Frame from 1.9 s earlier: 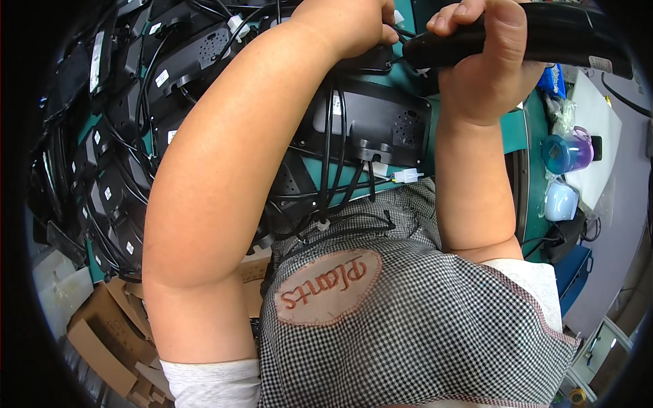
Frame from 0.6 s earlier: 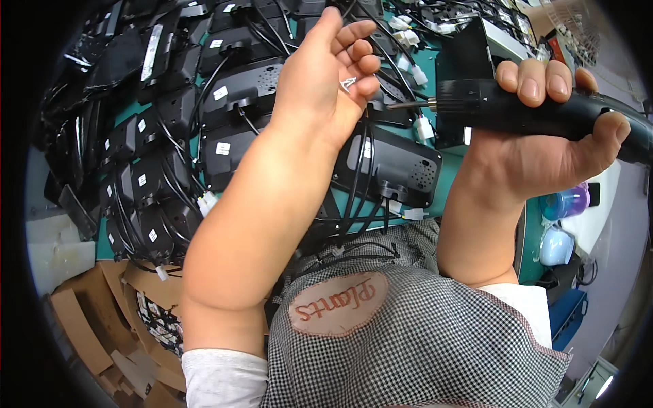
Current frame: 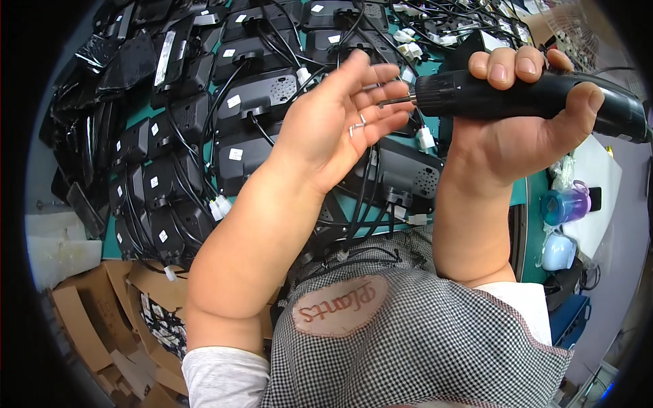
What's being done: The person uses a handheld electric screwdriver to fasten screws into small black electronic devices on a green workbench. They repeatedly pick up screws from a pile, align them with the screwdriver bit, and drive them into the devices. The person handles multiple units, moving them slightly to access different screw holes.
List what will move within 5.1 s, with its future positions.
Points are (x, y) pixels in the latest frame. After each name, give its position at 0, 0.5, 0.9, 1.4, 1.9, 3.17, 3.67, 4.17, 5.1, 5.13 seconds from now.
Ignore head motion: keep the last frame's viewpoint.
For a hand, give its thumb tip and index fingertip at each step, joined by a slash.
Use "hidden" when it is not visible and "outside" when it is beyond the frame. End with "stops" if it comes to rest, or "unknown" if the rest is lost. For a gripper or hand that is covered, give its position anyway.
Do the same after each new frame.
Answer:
black electric screwdriver: (525, 98) (537, 95) (550, 96) (505, 49) (488, 35) (465, 21) (525, 54) (452, 80) (489, 106) (489, 107)
handful of small silver screws: (357, 124) hidden hidden hidden hidden hidden hidden (290, 162) hidden hidden
left hand: (356, 54)/(395, 74) (377, 82)/(386, 102) (415, 78)/(416, 97) (390, 115)/(365, 101) (395, 117)/(367, 109) (391, 115)/(366, 109) (313, 40)/(345, 56) (219, 95)/(300, 76) (294, 153)/(326, 171) (298, 155)/(329, 174)
right hand: (598, 119)/(558, 62) (605, 111)/(566, 63) (617, 108)/(582, 65) (476, 6)/(476, 22) (455, 5)/(464, 20) (425, 12)/(445, 22) (579, 31)/(536, 12) (542, 39)/(471, 11) (607, 100)/(541, 38) (606, 100)/(544, 41)

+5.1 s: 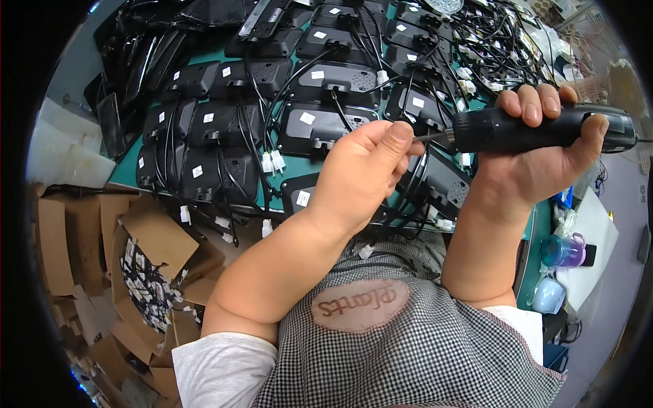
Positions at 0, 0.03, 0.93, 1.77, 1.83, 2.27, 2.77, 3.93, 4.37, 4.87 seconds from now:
black electric screwdriver: (539, 130) (538, 130) (544, 162) (572, 208) (577, 213) (595, 240) (589, 221) (585, 233) (580, 228) (576, 229)
black display unit with cable: (304, 196) (304, 196) (304, 196) (304, 196) (304, 196) (304, 196) (304, 196) (304, 196) (304, 192) (234, 208)
left hand: (403, 124)/(414, 150) (406, 126)/(415, 152) (321, 267)/(318, 252) (459, 204)/(455, 213) (487, 195)/(480, 220) (531, 59)/(532, 89) outside (289, 191)/(276, 180) (318, 227)/(324, 220) (211, 244)/(237, 245)
right hand: (604, 135)/(573, 96) (603, 135)/(574, 98) (608, 174)/(584, 142) (619, 235)/(608, 189) (617, 239)/(608, 194) (621, 263)/(617, 233) (612, 237)/(608, 209) (609, 248)/(604, 223) (612, 244)/(604, 213) (607, 241)/(598, 211)

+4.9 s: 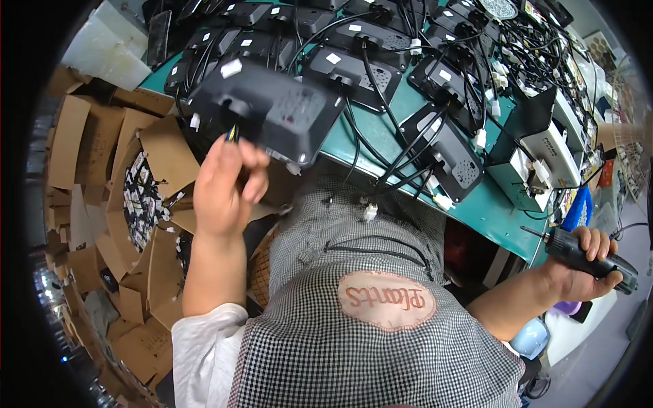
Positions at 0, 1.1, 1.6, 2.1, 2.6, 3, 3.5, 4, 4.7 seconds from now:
black electric screwdriver: (589, 259) (587, 239) (592, 233) (593, 224) (591, 221) (591, 220) (592, 226) (596, 239) (599, 219)
black display unit with cable: (267, 110) (308, 69) (287, 44) (302, 28) (307, 24) (308, 31) outside hidden hidden
black display unit with cable: (352, 76) (324, 112) (333, 71) (360, 21) (361, 17) (362, 42) (367, 1) hidden hidden
black display unit with cable: (369, 38) (369, 38) (369, 38) (369, 38) (369, 38) (376, 77) (380, 60) (160, 61) hidden
left hand: (230, 146)/(255, 157) (287, 122)/(295, 122) (251, 108)/(270, 99) (335, 66)/(332, 51) (354, 67)/(351, 67) (329, 87)/(323, 88) (302, 27)/(311, 36) (73, 64)/(96, 52) (151, 269)/(154, 269)
right hand: (615, 281)/(613, 247) (611, 254)/(607, 222) (613, 248)/(609, 216) (615, 241)/(611, 209) (613, 236)/(608, 205) (613, 234)/(607, 205) (615, 243)/(610, 211) (618, 257)/(615, 226) (635, 237)/(626, 206)

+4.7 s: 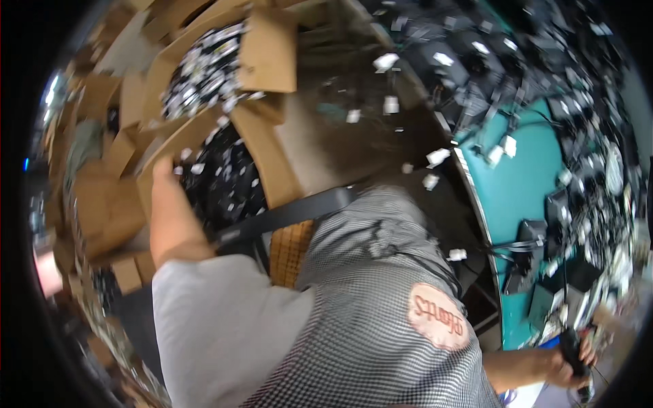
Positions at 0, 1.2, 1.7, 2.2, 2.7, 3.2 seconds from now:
black electric screwdriver: (575, 362) (554, 372) (557, 362) (557, 364) (571, 340) (575, 329)
black display unit with cable: (524, 257) (522, 248) (501, 226) (503, 212) (224, 117) (170, 142)
black display unit with cable: (556, 222) (556, 222) (543, 217) (546, 212) (335, 69) (186, 103)
left hand: (178, 149)/(181, 150) (500, 240)/(503, 229) (477, 201)/(495, 190) (475, 195)/(469, 168) (165, 114)/(171, 94) (155, 160)/(156, 156)
right hand: (585, 385)/(592, 365) (557, 393)/(570, 371) (560, 381)/(571, 360) (562, 383)/(573, 362) (577, 363)/(585, 341) (587, 349)/(591, 330)

